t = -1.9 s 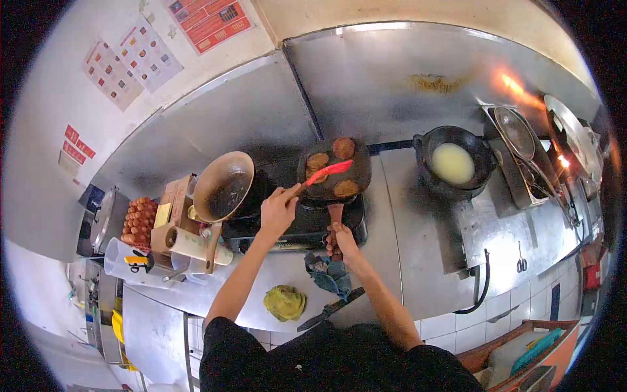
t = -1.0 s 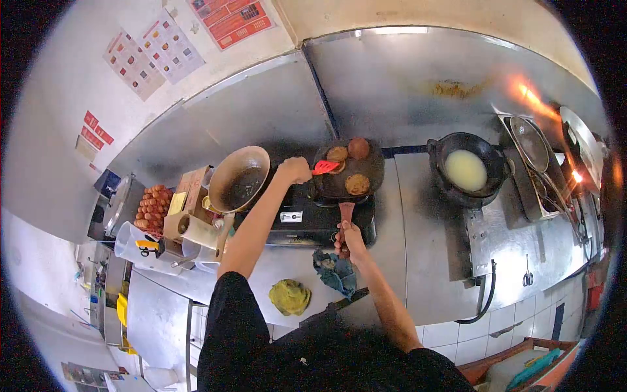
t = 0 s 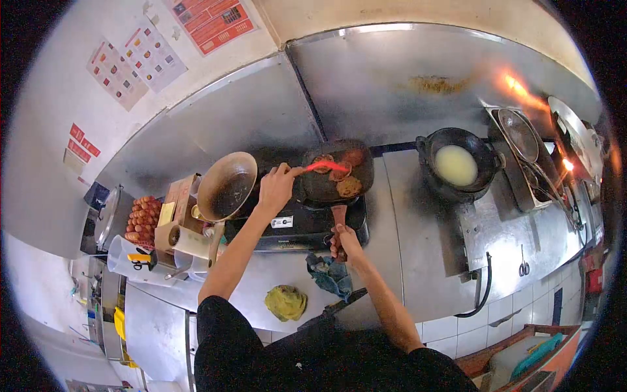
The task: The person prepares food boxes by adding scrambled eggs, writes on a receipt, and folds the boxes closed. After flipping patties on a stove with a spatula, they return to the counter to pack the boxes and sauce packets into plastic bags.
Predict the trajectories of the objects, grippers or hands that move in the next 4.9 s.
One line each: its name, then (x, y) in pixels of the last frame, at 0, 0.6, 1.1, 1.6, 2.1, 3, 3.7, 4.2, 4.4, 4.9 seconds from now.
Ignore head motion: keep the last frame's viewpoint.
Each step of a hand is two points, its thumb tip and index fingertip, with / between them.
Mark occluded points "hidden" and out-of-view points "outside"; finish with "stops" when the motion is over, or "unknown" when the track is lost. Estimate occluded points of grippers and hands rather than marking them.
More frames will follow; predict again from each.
red slotted spatula: (319, 167) (316, 166) (315, 189) (310, 182) (327, 155) (311, 163) (347, 175) (350, 177) (347, 163) (315, 180)
square black grill pan: (337, 172) (336, 172) (335, 172) (335, 174) (337, 172) (334, 172) (338, 171) (346, 179) (344, 177) (324, 180)
brown patty: (340, 172) (321, 184) stops
left hand: (295, 179)/(302, 169) (289, 184)/(294, 174) (293, 206)/(295, 194) (288, 203)/(294, 190) (308, 179)/(313, 167) (299, 179)/(299, 173) (327, 190)/(328, 186) (336, 186)/(334, 179) (333, 171)/(333, 164) (300, 193)/(302, 183)
right hand: (338, 222)/(333, 230) (337, 223)/(331, 230) (337, 222)/(332, 229) (338, 222)/(333, 230) (338, 223)/(330, 231) (333, 246)/(325, 250) (336, 240)/(333, 245) (340, 226)/(333, 237) (339, 226)/(331, 239) (325, 229)/(318, 242)

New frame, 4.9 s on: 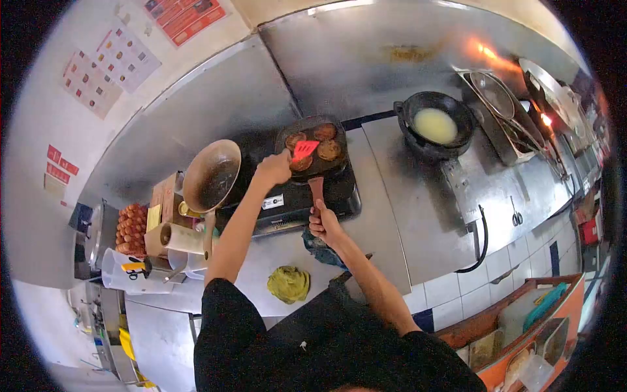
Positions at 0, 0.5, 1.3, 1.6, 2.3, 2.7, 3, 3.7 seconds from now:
red slotted spatula: (301, 152) (290, 147) (285, 140) (274, 145) hidden hidden hidden hidden
square black grill pan: (312, 148) (301, 149) (302, 147) (295, 151) hidden hidden hidden hidden
left hand: (288, 166)/(288, 157) (278, 160)/(278, 155) (277, 159)/(275, 150) (263, 168)/(260, 160) (528, 212)/(525, 207) (582, 250)/(580, 254) (595, 252)/(589, 259) (587, 209)/(585, 208)
right hand: (319, 199)/(314, 212) (316, 198)/(311, 211) (315, 200)/(311, 212) (313, 201)/(306, 214) (519, 271)/(511, 269) (589, 261)/(586, 254) (592, 256)/(591, 256) unknown

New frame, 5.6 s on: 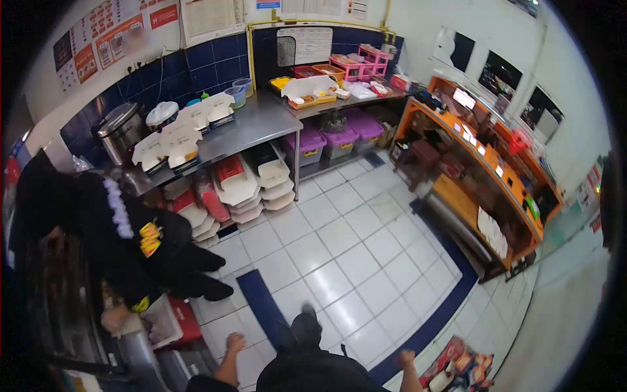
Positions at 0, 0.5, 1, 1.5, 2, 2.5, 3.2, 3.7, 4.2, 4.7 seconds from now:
white and yellow meal box with chicken and egg: (324, 94) (324, 94) (324, 94) (323, 93) (326, 95) (328, 78) (332, 90) (330, 96) (329, 95) (331, 84)
left hand: (243, 336)/(244, 335) (323, 180)/(320, 182) (299, 112)/(299, 113) (289, 101)/(288, 104) (283, 99)/(281, 102) (325, 75)/(325, 73) (325, 90)/(320, 91) (326, 92)/(318, 95) (316, 70)/(314, 73) (302, 75)/(300, 75)
right hand: (395, 353)/(397, 352) (382, 235)/(380, 240) (372, 125)/(372, 128) (335, 93)/(337, 96) (338, 95)/(338, 96) (329, 76)/(328, 74) (338, 87)/(341, 84) (337, 92)/(344, 96) (336, 90)/(343, 98) (339, 82)/(343, 87)

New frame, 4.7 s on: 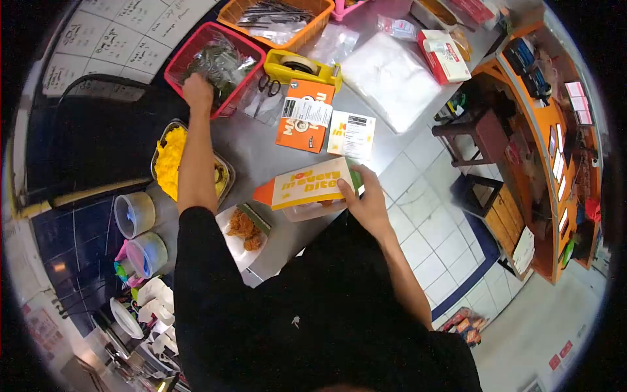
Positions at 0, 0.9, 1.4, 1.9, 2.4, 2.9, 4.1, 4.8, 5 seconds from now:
white and yellow meal box with chicken and egg: (312, 189) (317, 187) (314, 194) (309, 204) (317, 192) (317, 195) (320, 200) (317, 201) (320, 195)
left hand: (202, 80)/(198, 80) (315, 200)/(311, 194) (301, 196)/(300, 182) (284, 209)/(267, 199) (290, 191)/(272, 189) (304, 196)/(285, 188) (317, 213)/(302, 194) (310, 225)/(301, 206) (309, 223)/(306, 193)
right hand: (341, 182)/(354, 167) (333, 186)/(344, 170) (334, 179)/(339, 169) (339, 191)/(351, 183) (340, 185)/(356, 164) (341, 190)/(351, 171) (362, 143)/(357, 116) (339, 222)/(314, 190) (325, 212)/(309, 189)

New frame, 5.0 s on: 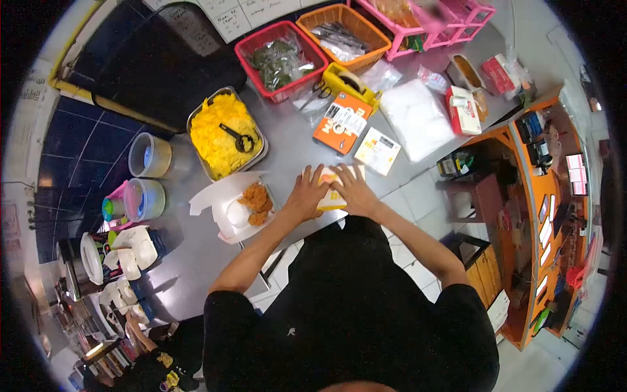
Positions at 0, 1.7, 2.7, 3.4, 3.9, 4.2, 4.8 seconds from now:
white and yellow meal box with chicken and egg: (338, 187) (331, 181) (328, 186) (329, 184) (342, 180) (341, 177) (365, 171)
left hand: (319, 212)/(327, 182) (385, 100)/(385, 107) (339, 204)/(334, 205) (340, 208)/(336, 196) (371, 185)/(361, 167) (363, 192)/(357, 184) (408, 191)/(400, 193)

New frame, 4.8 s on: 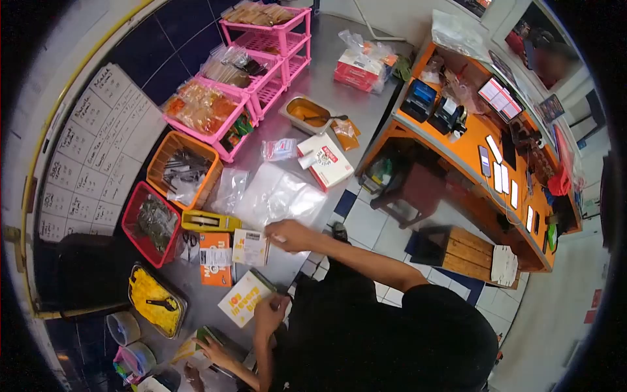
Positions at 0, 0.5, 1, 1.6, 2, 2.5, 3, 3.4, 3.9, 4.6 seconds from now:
red and white box in a clear bag: (359, 69) (356, 69) (357, 80) stops
left hand: (287, 299)/(283, 301) (208, 305)/(212, 312) (334, 258)/(333, 261) (334, 143)/(316, 143) (318, 161)/(310, 159) (312, 151)/(305, 144) (322, 152)/(319, 145) (303, 179)/(300, 176) (285, 213)/(279, 212) (266, 217)/(262, 217)
right hand: (271, 242)/(269, 237) (366, 55)/(371, 51) (359, 61)/(362, 63) (365, 68)/(372, 65) (369, 71)/(377, 67) (322, 138)/(318, 139) (328, 152)/(330, 155) (334, 152)/(330, 146) (309, 187)/(308, 185) (299, 200)/(295, 199)

